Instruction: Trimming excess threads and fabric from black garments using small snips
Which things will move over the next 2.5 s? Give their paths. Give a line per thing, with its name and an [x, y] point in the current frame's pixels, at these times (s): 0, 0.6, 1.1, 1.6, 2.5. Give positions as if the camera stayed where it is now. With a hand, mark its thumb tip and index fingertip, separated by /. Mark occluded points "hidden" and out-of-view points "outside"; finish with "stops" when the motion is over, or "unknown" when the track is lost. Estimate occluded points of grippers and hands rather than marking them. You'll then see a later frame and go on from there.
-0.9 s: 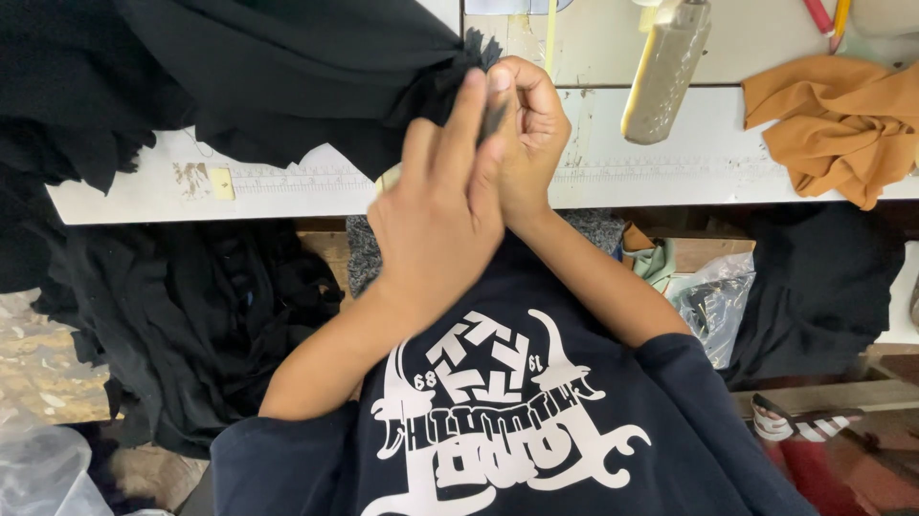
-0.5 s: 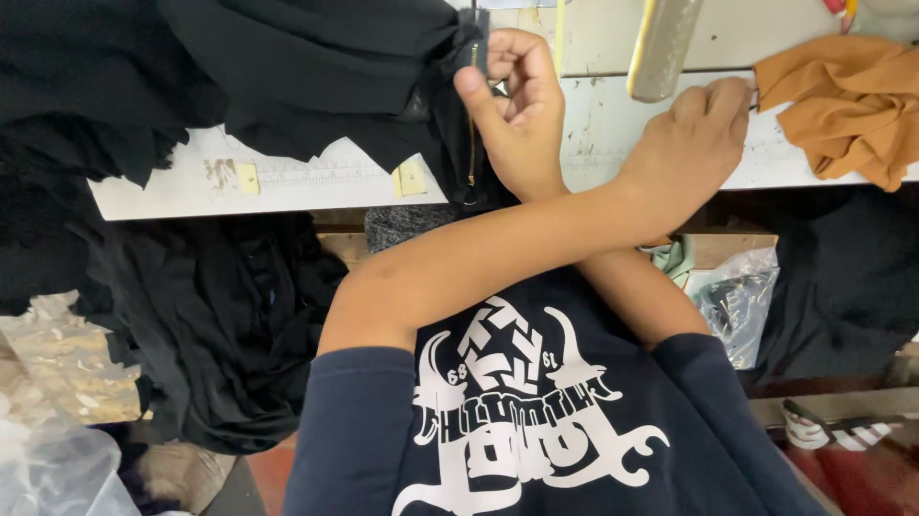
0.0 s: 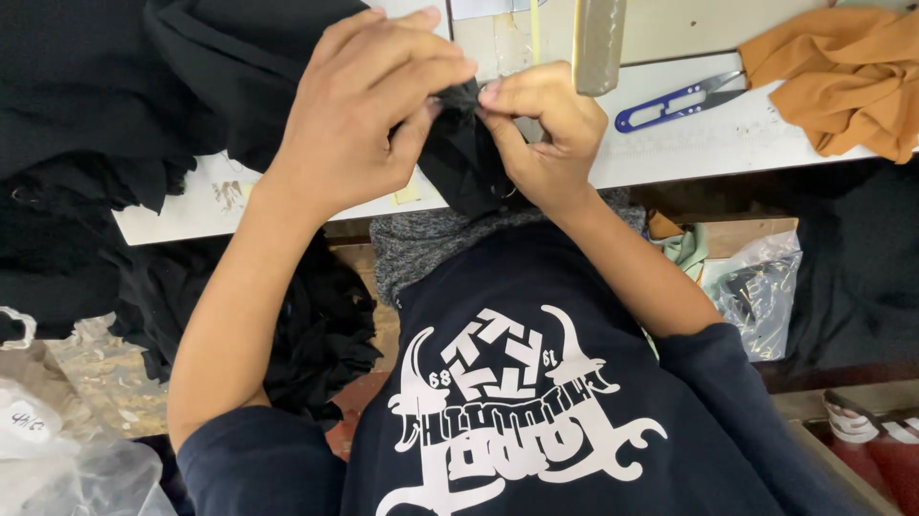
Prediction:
black garment with zipper: [294, 93] [293, 86] [315, 81] [322, 78] [332, 81]
left hand: [413, 98]/[468, 75] [436, 128]/[465, 128] [459, 112]/[454, 140] [463, 99]/[464, 130] [445, 61]/[450, 61]
right hand: [482, 99]/[487, 98] [503, 142]/[503, 143] [512, 130]/[508, 138] [506, 117]/[493, 104] [497, 94]/[510, 40]

